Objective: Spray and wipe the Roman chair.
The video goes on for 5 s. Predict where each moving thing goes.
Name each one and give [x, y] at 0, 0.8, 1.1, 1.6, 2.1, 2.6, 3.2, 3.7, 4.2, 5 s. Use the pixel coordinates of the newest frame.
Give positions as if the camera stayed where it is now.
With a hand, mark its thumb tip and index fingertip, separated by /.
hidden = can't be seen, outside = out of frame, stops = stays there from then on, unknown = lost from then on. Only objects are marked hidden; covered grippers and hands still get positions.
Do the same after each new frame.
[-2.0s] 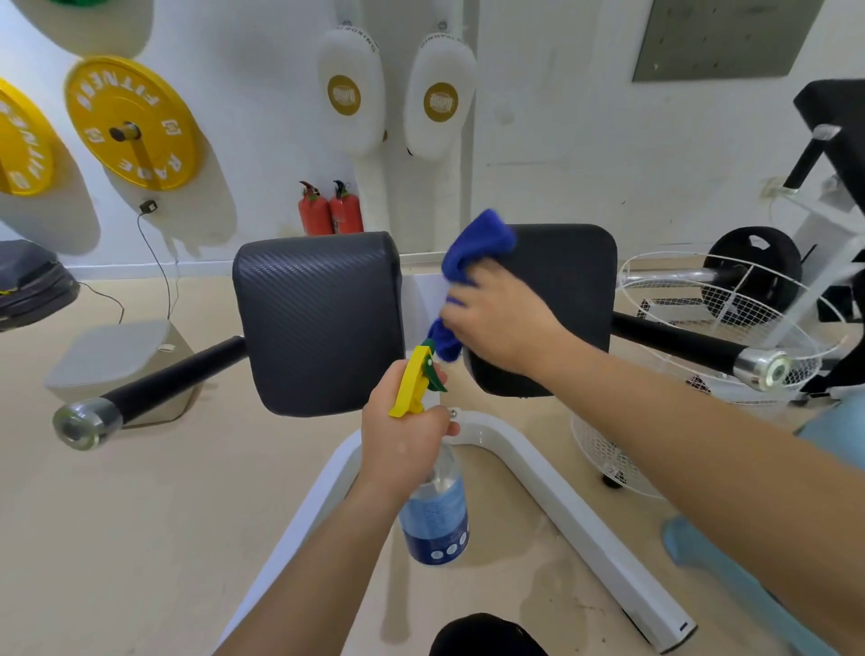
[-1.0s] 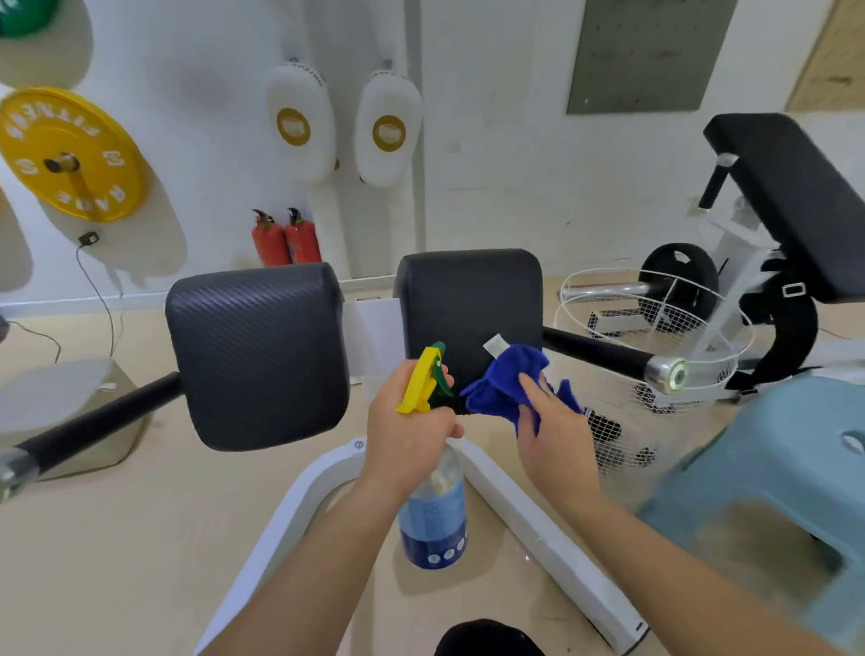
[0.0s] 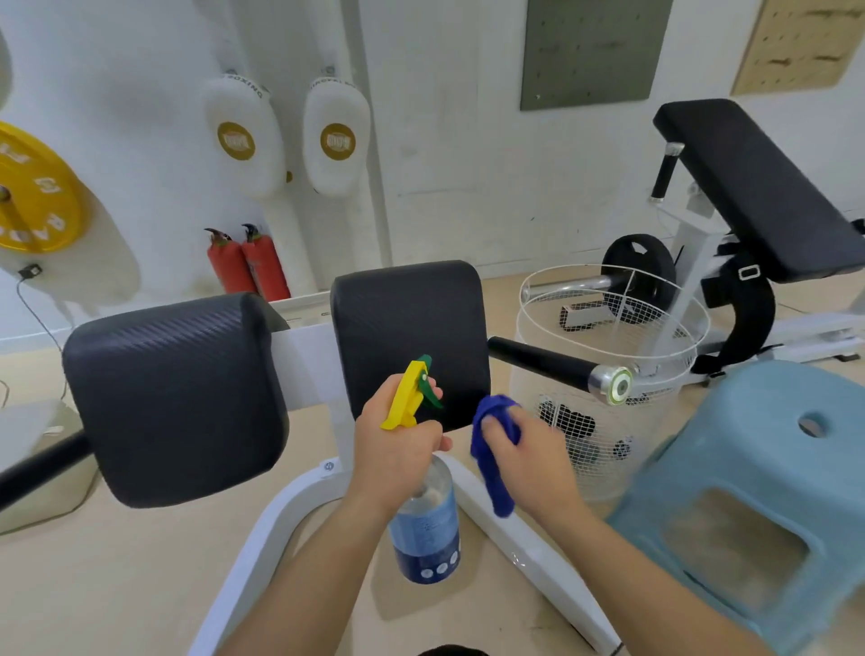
spray bottle with yellow nozzle: [423, 492] [390, 595] [361, 617] [306, 629] [346, 622] [324, 619] [304, 593] [302, 569] [272, 562] [63, 451]
blue cleaning cloth: [491, 446] [497, 495] [451, 483] [386, 461] [482, 401] [462, 407] [440, 454] [361, 387] [298, 375] [243, 391]
left hand: [431, 435]/[440, 397] [405, 523]/[412, 489] [379, 542]/[385, 517] [327, 557]/[328, 516] [356, 551]/[367, 511] [336, 545]/[347, 507] [327, 521]/[332, 486] [311, 499]/[318, 464] [274, 493]/[281, 459] [146, 347]/[139, 280]
right hand: [488, 423]/[493, 445] [515, 488]/[510, 505] [480, 467]/[466, 462] [414, 442]/[398, 427] [462, 415]/[457, 428] [473, 444]/[466, 428] [433, 457]/[429, 453] [376, 457]/[360, 443] [339, 399]/[335, 388] [268, 395]/[240, 413]

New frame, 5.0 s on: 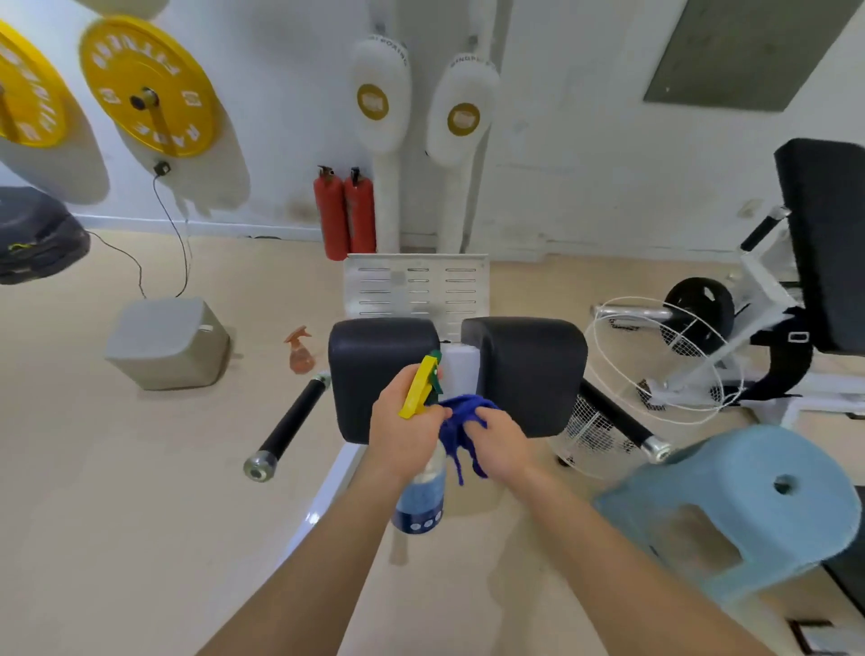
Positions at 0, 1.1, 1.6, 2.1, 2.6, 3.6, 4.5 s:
spray bottle with yellow nozzle: [420, 463] [296, 192] [307, 220] [267, 268] [273, 288] [306, 266] [322, 274]
blue cleaning cloth: [461, 423] [332, 286] [382, 261] [361, 323] [350, 310] [397, 325] [358, 331]
left hand: [443, 411]/[446, 378] [331, 163]/[336, 123] [341, 218]/[364, 202] [290, 277]/[330, 273] [295, 298]/[329, 292] [320, 272]/[343, 270] [341, 282]/[360, 274]
right hand: [472, 426]/[464, 439] [330, 259]/[313, 260] [397, 251]/[383, 257] [343, 327]/[382, 328] [357, 317]/[371, 314] [368, 312]/[392, 312] [337, 329]/[361, 324]

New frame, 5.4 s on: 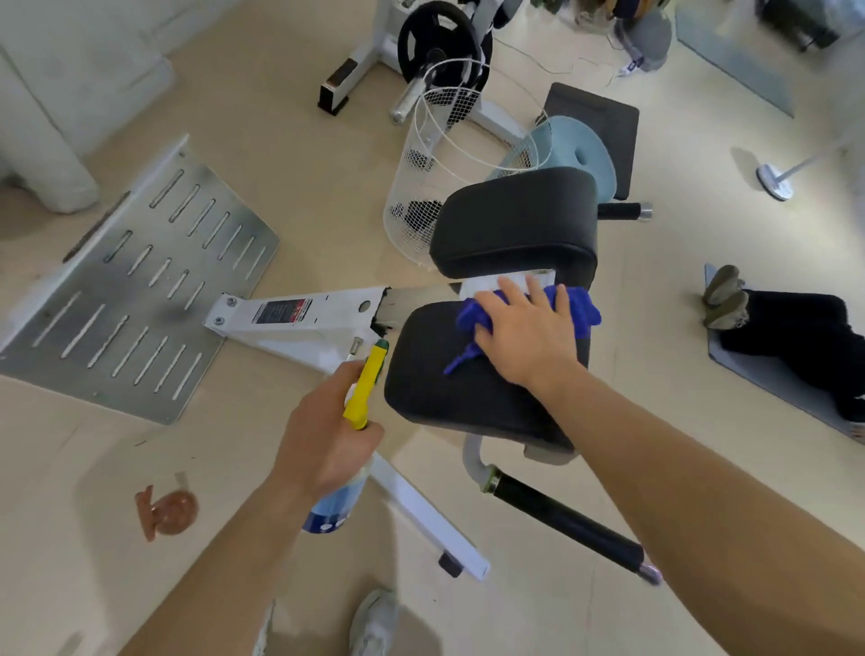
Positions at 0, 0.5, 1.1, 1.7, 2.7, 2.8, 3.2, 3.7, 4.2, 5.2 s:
spray bottle with yellow nozzle: [342, 457] [322, 501] [322, 525] [402, 549] [343, 549] [338, 545] [386, 543] [439, 593] [433, 587] [275, 439]
blue cleaning cloth: [527, 314] [438, 364] [429, 373] [590, 447] [459, 381] [417, 370] [510, 416] [554, 480] [538, 469] [396, 343]
left hand: [363, 423]/[379, 378] [341, 468]/[360, 426] [343, 497]/[363, 446] [457, 548]/[486, 485] [359, 532]/[378, 472] [356, 529]/[373, 469] [405, 527]/[431, 475] [456, 574]/[478, 523] [443, 554]/[460, 505] [297, 430]/[320, 384]
right hand: [478, 324]/[478, 297] [399, 412]/[387, 387] [393, 433]/[375, 403] [610, 451]/[564, 438] [406, 423]/[385, 390] [374, 412]/[354, 380] [530, 448]/[513, 437] [563, 475]/[578, 468] [543, 457]/[559, 453] [376, 337]/[399, 325]

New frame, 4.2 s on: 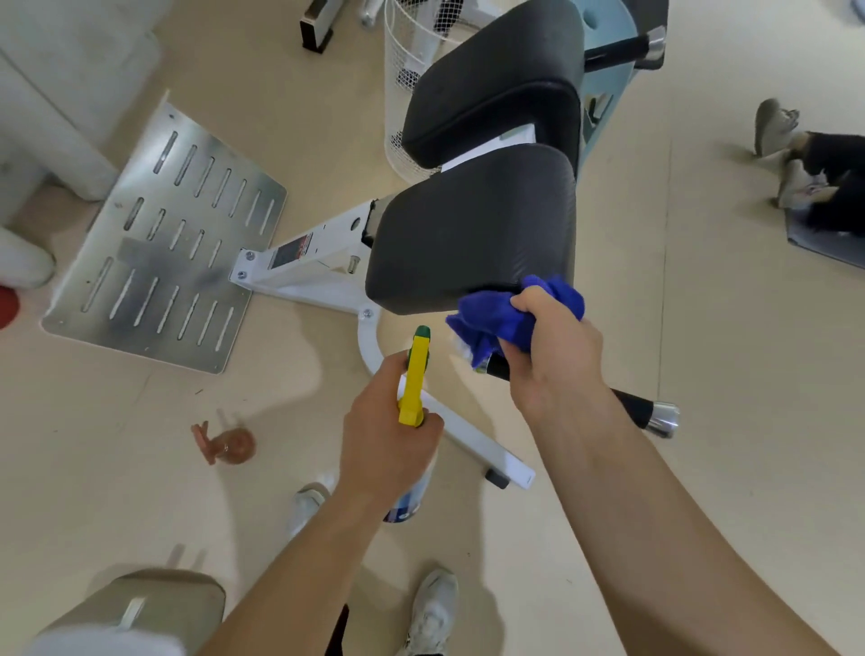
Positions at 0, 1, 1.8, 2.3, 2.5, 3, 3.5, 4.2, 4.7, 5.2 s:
spray bottle with yellow nozzle: [408, 444] [252, 332] [302, 349] [265, 340] [268, 324] [317, 213] [421, 149] [409, 103] [381, 98] [341, 133]
blue cleaning cloth: [506, 318] [372, 238] [371, 211] [362, 242] [367, 224] [467, 153] [623, 78] [542, 15] [513, 25] [455, 45]
left hand: [419, 415]/[429, 367] [272, 322]/[287, 277] [319, 328]/[342, 298] [278, 317]/[295, 287] [287, 300]/[306, 268] [363, 197]/[387, 161] [456, 134]/[481, 93] [445, 81]/[464, 54] [418, 85]/[429, 40] [377, 123]/[387, 77]
right hand: [508, 302]/[528, 298] [351, 236]/[373, 220] [347, 203]/[369, 212] [350, 239]/[373, 235] [358, 217]/[376, 216] [474, 139]/[491, 143] [656, 49]/[632, 46] [529, 43]/[521, 20] [498, 57]/[484, 55] [441, 70]/[429, 70]

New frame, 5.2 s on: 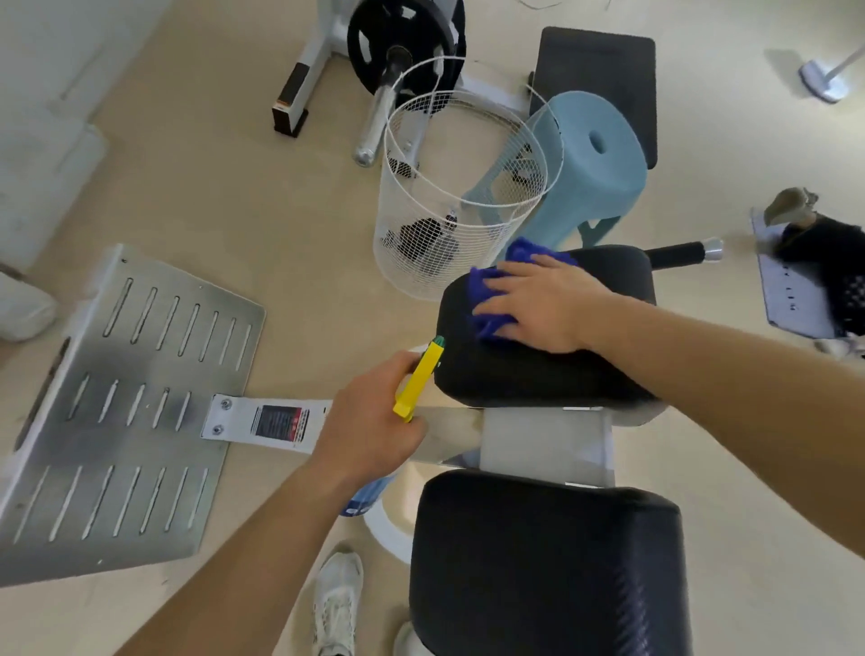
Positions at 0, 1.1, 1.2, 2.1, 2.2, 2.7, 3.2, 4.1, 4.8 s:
spray bottle with yellow nozzle: [380, 444] [419, 446] [415, 452] [377, 433] [378, 438] [409, 476] [532, 483] [416, 523] [383, 542]
blue cleaning cloth: [506, 289] [660, 275] [675, 269] [482, 368] [508, 328] [600, 300] [729, 462] [643, 386] [542, 355]
left hand: [421, 411]/[436, 367] [451, 419]/[469, 384] [449, 416]/[462, 394] [413, 393]/[423, 359] [418, 395]/[426, 362] [452, 441]/[473, 401] [551, 480]/[587, 438] [460, 488]/[467, 460] [424, 490]/[430, 452]
right hand: [492, 325]/[471, 305] [660, 286]/[641, 251] [673, 260]/[655, 234] [489, 433]/[469, 417] [505, 360]/[483, 343] [588, 310]/[566, 282] [735, 461]/[722, 425] [678, 427]/[636, 404] [571, 413]/[511, 419]

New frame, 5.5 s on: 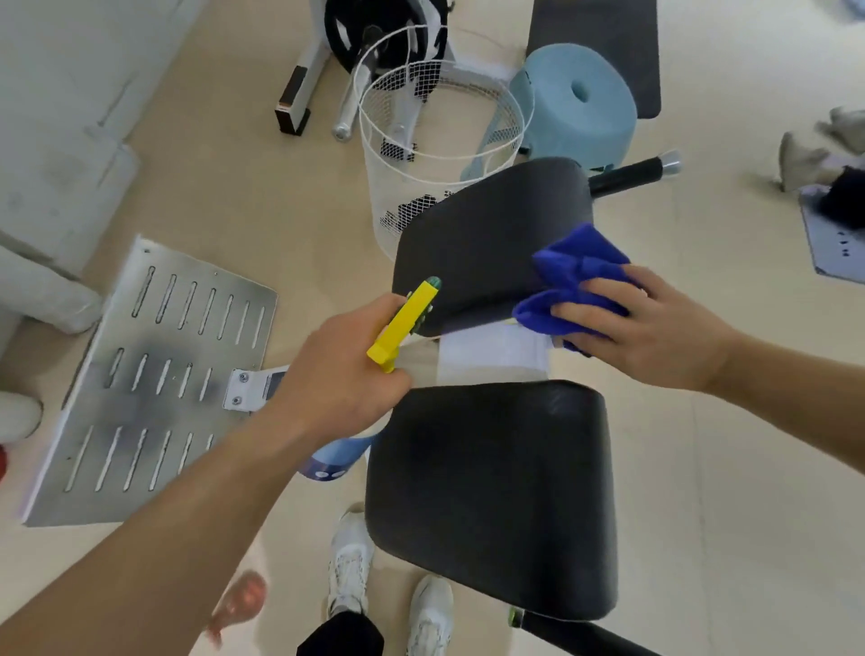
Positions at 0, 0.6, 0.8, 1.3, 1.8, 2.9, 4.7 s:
spray bottle with yellow nozzle: [354, 403] [384, 395] [375, 388] [346, 381] [293, 329] [392, 168] [319, 139]
blue cleaning cloth: [574, 281] [580, 351] [571, 332] [591, 333] [429, 244] [598, 140] [497, 159]
left hand: [409, 368]/[419, 324] [414, 362]/[436, 322] [407, 354]/[430, 320] [390, 344]/[401, 308] [328, 300]/[349, 267] [443, 181]/[467, 162] [336, 160]/[372, 170]
right hand: [598, 329]/[571, 322] [597, 350]/[578, 335] [592, 319]/[582, 322] [601, 328]/[599, 303] [400, 268]/[406, 250] [622, 65]/[621, 94] [480, 145]/[495, 174]

